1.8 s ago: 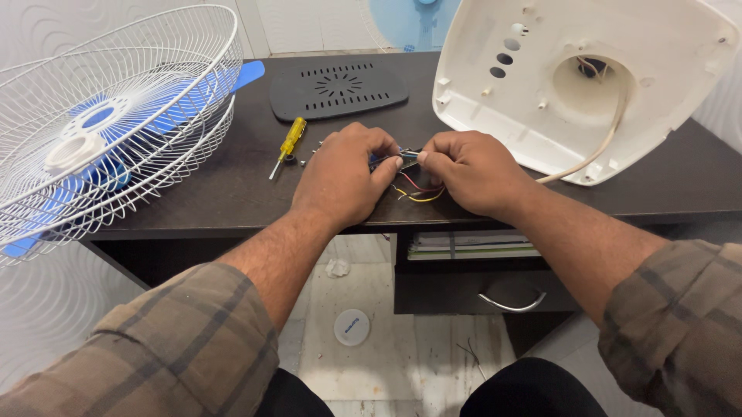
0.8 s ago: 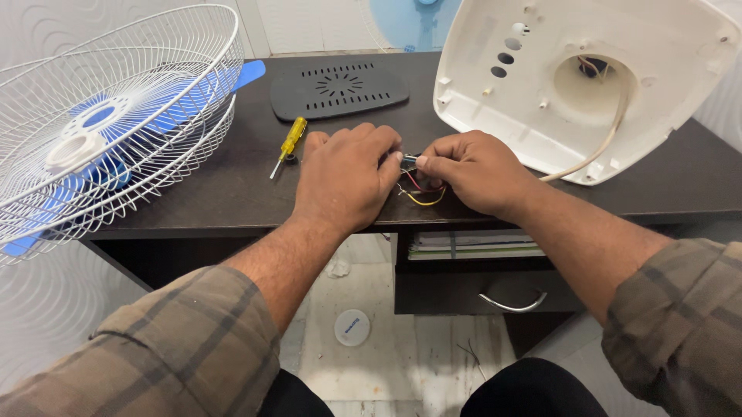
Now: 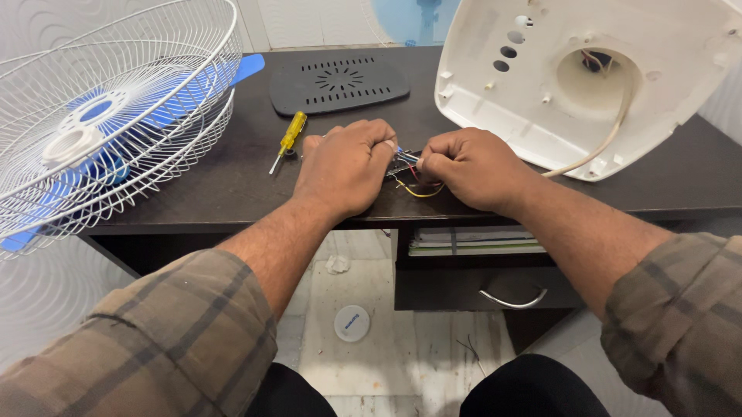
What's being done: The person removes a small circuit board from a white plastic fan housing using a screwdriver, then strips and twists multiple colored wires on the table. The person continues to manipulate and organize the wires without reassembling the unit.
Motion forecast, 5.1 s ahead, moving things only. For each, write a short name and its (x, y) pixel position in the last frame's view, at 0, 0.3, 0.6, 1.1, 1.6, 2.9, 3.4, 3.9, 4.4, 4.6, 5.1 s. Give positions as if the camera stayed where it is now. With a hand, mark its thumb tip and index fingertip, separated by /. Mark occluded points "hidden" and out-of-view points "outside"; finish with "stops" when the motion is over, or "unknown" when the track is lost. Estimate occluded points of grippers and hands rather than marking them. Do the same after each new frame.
small switch circuit board with blue buttons: (399, 161) (395, 157) (392, 146) (394, 140) (377, 124) stops
cable with bundle of colored wires: (415, 171) (417, 173) (419, 171) (423, 157) (421, 165) (408, 158) (416, 160) (415, 141) (440, 140) (410, 146) (417, 125)
left hand: (388, 145)/(391, 152) (386, 142)/(384, 146) (381, 136)/(374, 139) (417, 169)/(399, 142) (383, 161)/(381, 139) (413, 182)/(397, 118) (400, 161)/(384, 158) (389, 143)/(377, 143) (385, 153)/(375, 152) (374, 151)/(373, 147) (365, 146)/(360, 106)
right hand: (427, 165)/(420, 179) (430, 166)/(430, 182) (424, 162)/(424, 175) (428, 151)/(427, 154) (443, 175)/(428, 142) (436, 168)/(432, 146) (424, 178)/(428, 152) (442, 140)/(445, 136) (465, 118)/(467, 120) (434, 157)/(439, 152) (464, 153)/(468, 115)

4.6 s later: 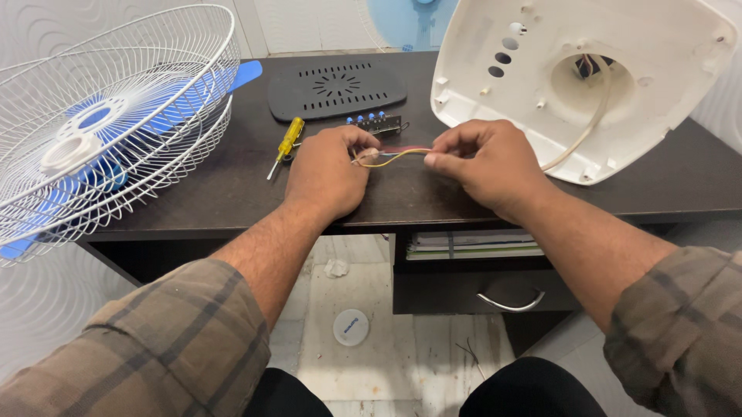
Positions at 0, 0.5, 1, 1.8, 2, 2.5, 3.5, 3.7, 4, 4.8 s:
cable with bundle of colored wires: (408, 152) (414, 130) (410, 129) (410, 143) (411, 144) (428, 144) (414, 154) (419, 141) (417, 148) (411, 145)
left hand: (373, 157)/(371, 152) (364, 152)/(358, 112) (376, 152)/(369, 120) (376, 151)/(368, 128) (376, 151)/(363, 113) (363, 150)/(353, 104) (392, 146)/(384, 152) (387, 150)/(374, 161) (376, 134)/(364, 154) (376, 136)/(375, 149)
right hand: (432, 162)/(437, 158) (462, 158)/(465, 121) (442, 156)/(434, 147) (435, 161)/(445, 158) (439, 159)/(446, 156) (459, 140)/(461, 126) (436, 162)/(451, 149) (444, 144)/(453, 144) (447, 134)/(453, 136) (439, 143)/(440, 152)

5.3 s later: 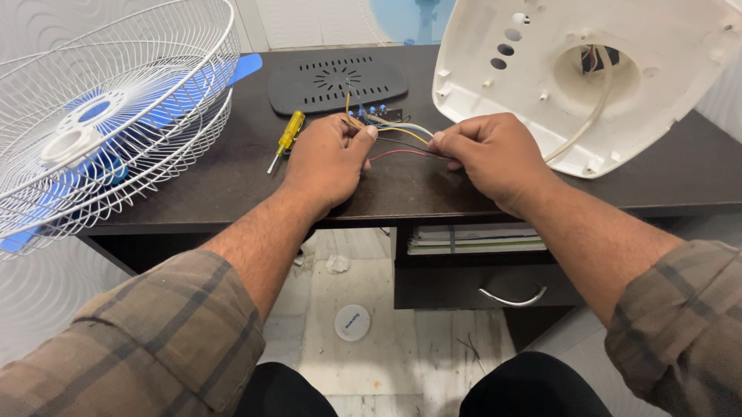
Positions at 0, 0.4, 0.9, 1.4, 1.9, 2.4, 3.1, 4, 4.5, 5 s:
left hand: (373, 131)/(367, 144) (375, 133)/(372, 147) (374, 121)/(372, 138) (363, 112)/(365, 145) (351, 114)/(356, 138) (355, 114)/(354, 133) (364, 149)/(355, 111) (368, 156)/(368, 121) (389, 154)/(385, 114) (400, 168)/(394, 164)
right hand: (436, 139)/(432, 150) (433, 139)/(433, 147) (428, 152)/(427, 150) (428, 154)/(426, 152) (457, 156)/(442, 119) (459, 152)/(438, 119) (463, 146)/(457, 124) (418, 174)/(421, 165) (420, 175)/(424, 168) (417, 170)/(418, 141)

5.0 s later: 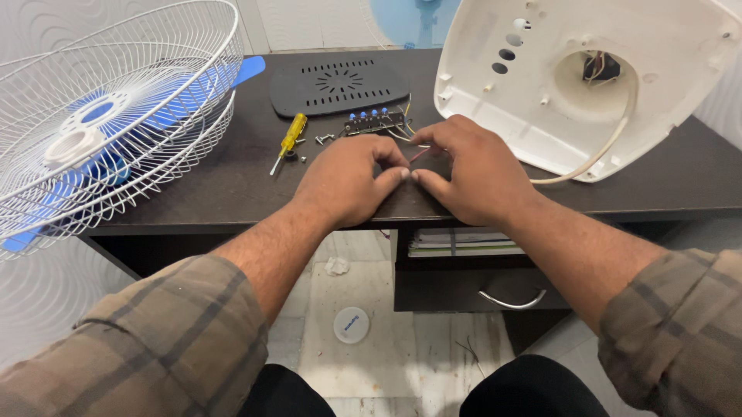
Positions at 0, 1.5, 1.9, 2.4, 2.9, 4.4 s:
left hand: (402, 173)/(396, 169) (408, 172)/(397, 169) (399, 163)/(390, 175) (383, 134)/(369, 169) (400, 163)/(390, 168) (381, 138)/(365, 169)
right hand: (419, 175)/(420, 146) (422, 176)/(417, 173) stops

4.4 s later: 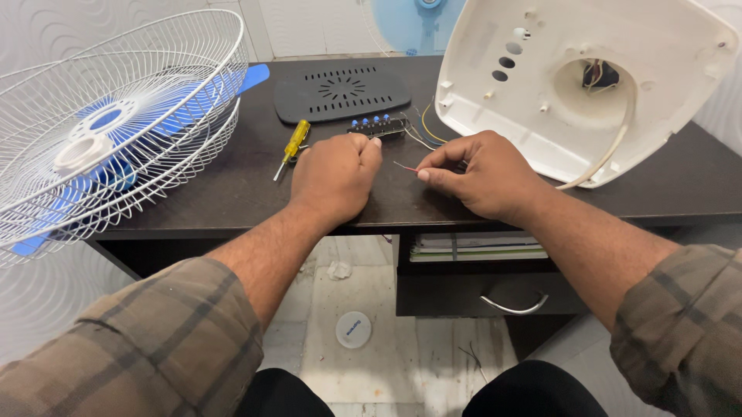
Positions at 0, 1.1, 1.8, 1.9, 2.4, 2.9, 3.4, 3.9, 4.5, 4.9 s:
left hand: (382, 140)/(366, 170) (395, 149)/(377, 183) (392, 160)/(387, 169) (391, 159)/(386, 169) (407, 173)/(401, 167) (385, 157)/(382, 161) (396, 160)/(389, 166) (387, 151)/(376, 174) (406, 173)/(398, 167) (394, 158)/(389, 178)

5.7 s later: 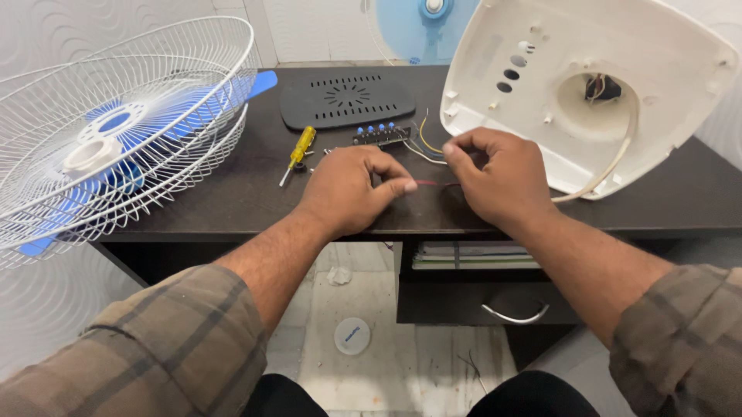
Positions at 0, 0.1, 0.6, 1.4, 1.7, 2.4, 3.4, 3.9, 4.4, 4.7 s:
cable with bundle of colored wires: (431, 161) (434, 165) (421, 167) (416, 170) stops
left hand: (416, 188)/(405, 183) (420, 200)/(405, 195) (378, 145)/(371, 145) (389, 167)/(382, 167) (389, 167)/(378, 171) (371, 142)/(368, 169) (378, 147)/(374, 153) (367, 129)/(358, 170) (380, 152)/(371, 163) (375, 145)/(368, 166)
right hand: (445, 157)/(448, 153) (447, 166)/(452, 158) (444, 172)/(446, 167) (431, 180)/(436, 171) (430, 171)/(437, 174) (439, 159)/(440, 172) (432, 169)/(440, 183) (437, 166)/(443, 180) (434, 168)/(441, 180) (432, 171)/(440, 184)

